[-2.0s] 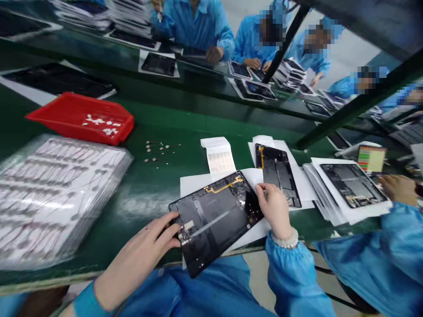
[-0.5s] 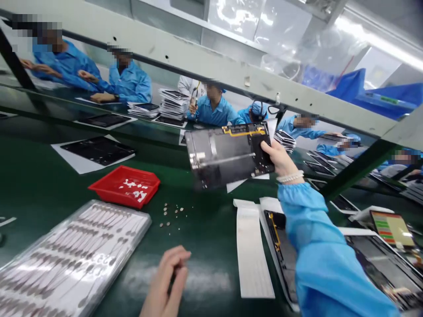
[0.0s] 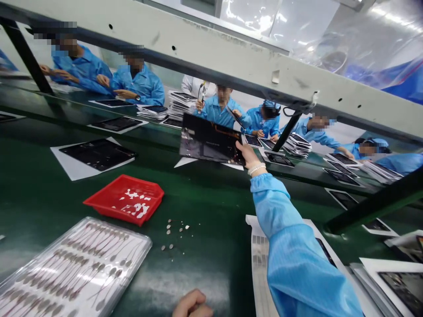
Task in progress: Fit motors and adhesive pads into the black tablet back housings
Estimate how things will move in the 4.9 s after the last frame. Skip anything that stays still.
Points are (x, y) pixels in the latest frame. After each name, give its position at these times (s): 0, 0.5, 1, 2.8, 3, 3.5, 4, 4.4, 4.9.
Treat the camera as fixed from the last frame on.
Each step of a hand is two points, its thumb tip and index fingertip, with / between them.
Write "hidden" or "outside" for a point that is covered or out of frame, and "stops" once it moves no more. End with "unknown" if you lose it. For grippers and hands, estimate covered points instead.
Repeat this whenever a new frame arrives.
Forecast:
black tablet back housing on white paper: (211, 141) (195, 176) stops
black tablet back housing on white paper: (325, 253) (325, 253) (325, 253) (341, 298) (365, 316) outside outside stops
white sheet of adhesive pads: (262, 269) (262, 269) (262, 269) (262, 269) (262, 269) (262, 269) (262, 269) (259, 248) (258, 248)
right hand: (234, 140)/(231, 141) (287, 190)/(284, 191) outside (370, 311)/(365, 314) outside outside outside (278, 260)/(275, 254) (266, 245)/(263, 237)

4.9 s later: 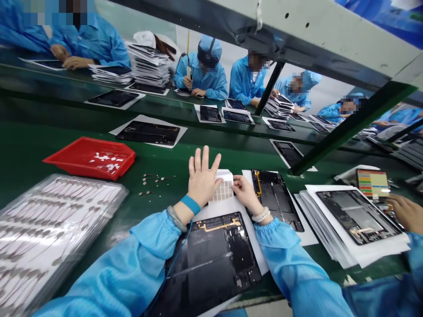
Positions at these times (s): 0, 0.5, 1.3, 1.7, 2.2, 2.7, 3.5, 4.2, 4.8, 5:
white sheet of adhesive pads: (223, 188) (224, 191) (216, 189) stops
small grey adhesive pad: hidden hidden (232, 200) (198, 240) (193, 249) (168, 292) (167, 293) (165, 293) (169, 290) (170, 288)
left hand: (223, 181)/(223, 162) (225, 185)/(223, 188) (228, 212)/(225, 197) (190, 248)/(185, 264) (156, 300)/(161, 291) outside/(150, 315) outside/(151, 313) outside outside outside
right hand: (232, 186)/(230, 181) (230, 186)/(228, 184) (232, 201)/(232, 205) (197, 242)/(197, 245) (186, 251)/(190, 262) (170, 286)/(169, 297) (168, 287)/(166, 300) (167, 287)/(166, 299) (193, 263)/(193, 273) (193, 263)/(193, 273)

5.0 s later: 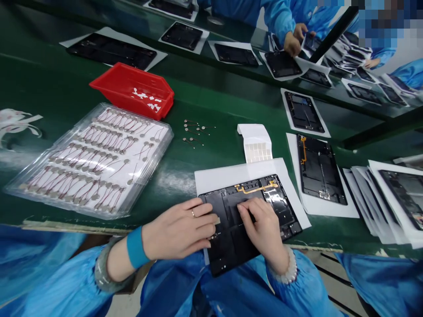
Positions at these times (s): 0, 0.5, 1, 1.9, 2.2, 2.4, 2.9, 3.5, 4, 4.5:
black tablet back housing on white paper: (247, 224) (247, 224) (247, 224) (247, 224) (247, 224) (247, 224) (247, 224) (247, 224) (242, 220) (253, 207)
coin motor with wires: hidden hidden hidden (199, 164) (229, 213) (243, 240) (279, 234) (274, 238) (278, 231) hidden
left hand: (213, 247)/(210, 237) (215, 249)/(213, 237) (216, 254)/(209, 232) (191, 203)/(191, 189) (227, 220)/(225, 227) (248, 245)/(247, 250) (251, 250)/(251, 229) (249, 245)/(250, 228) (221, 277)/(223, 257) (218, 261)/(234, 257)
right hand: (241, 207)/(238, 214) (241, 208)/(240, 214) (243, 209)/(241, 216) (203, 162)/(203, 168) (233, 217)/(229, 217) (249, 238)/(249, 249) (286, 227)/(285, 234) (276, 232)/(284, 236) (296, 203)/(298, 207) (296, 179)/(295, 179)

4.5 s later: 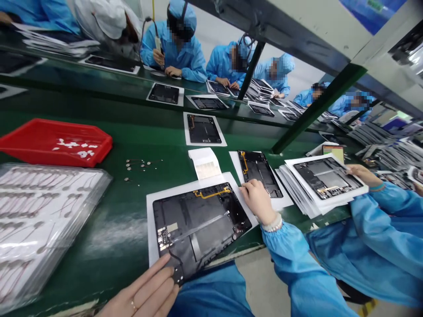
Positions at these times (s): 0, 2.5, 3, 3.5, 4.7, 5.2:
black tablet back housing on white paper: (202, 227) (207, 122) stops
black tablet back housing on white paper: (204, 129) (179, 127) (219, 121) (212, 224) (207, 229) (207, 229)
white sheet of adhesive pads: (206, 165) (206, 165) (206, 165) (206, 165) (198, 173) (199, 179)
right hand: (241, 188)/(242, 188) (187, 123)/(190, 121) (234, 125)/(232, 121) (222, 254)/(210, 250) (204, 167)/(204, 163) (206, 169)/(201, 165)

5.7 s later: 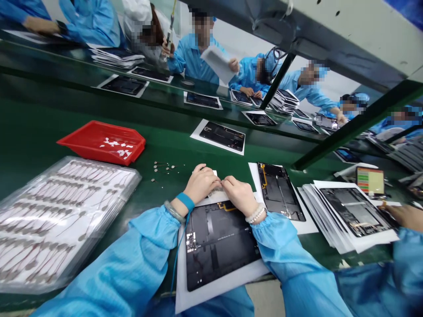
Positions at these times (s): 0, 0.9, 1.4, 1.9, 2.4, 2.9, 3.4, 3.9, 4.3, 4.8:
white sheet of adhesive pads: (217, 189) (214, 180) stops
small grey adhesive pad: hidden (208, 233) (207, 235) (194, 252) stops
left hand: (219, 181)/(219, 185) (201, 237)/(198, 252) (193, 291)/(193, 280) (181, 279)/(187, 271) (182, 279)/(186, 272) (182, 280)/(189, 272) (183, 282)/(187, 274) (189, 286)/(187, 267) (190, 282)/(188, 265) (189, 283)/(183, 261)
right hand: (223, 185)/(221, 189) (211, 232)/(210, 230) (209, 234)/(210, 241) (197, 247)/(196, 255) (196, 247)/(195, 255) (195, 247)/(195, 255) (213, 230)/(211, 233) (213, 232)/(212, 237) stops

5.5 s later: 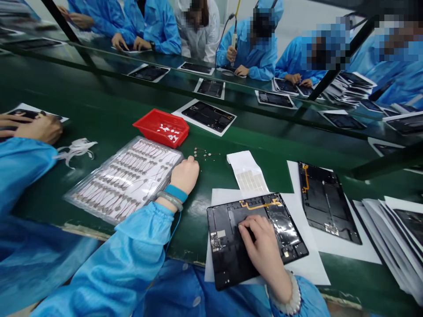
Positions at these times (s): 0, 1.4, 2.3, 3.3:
black tablet back housing on white paper: (254, 238) (254, 238) (254, 238) (244, 229)
coin motor with wires: (196, 158) (286, 253) (284, 255) (288, 253)
left hand: (191, 167)/(198, 171) (252, 258)/(257, 260) (252, 257)/(255, 260) (269, 261)/(272, 268)
right hand: (242, 226)/(240, 231) (288, 250)/(285, 256) (287, 254)/(288, 260) (309, 227)/(304, 228)

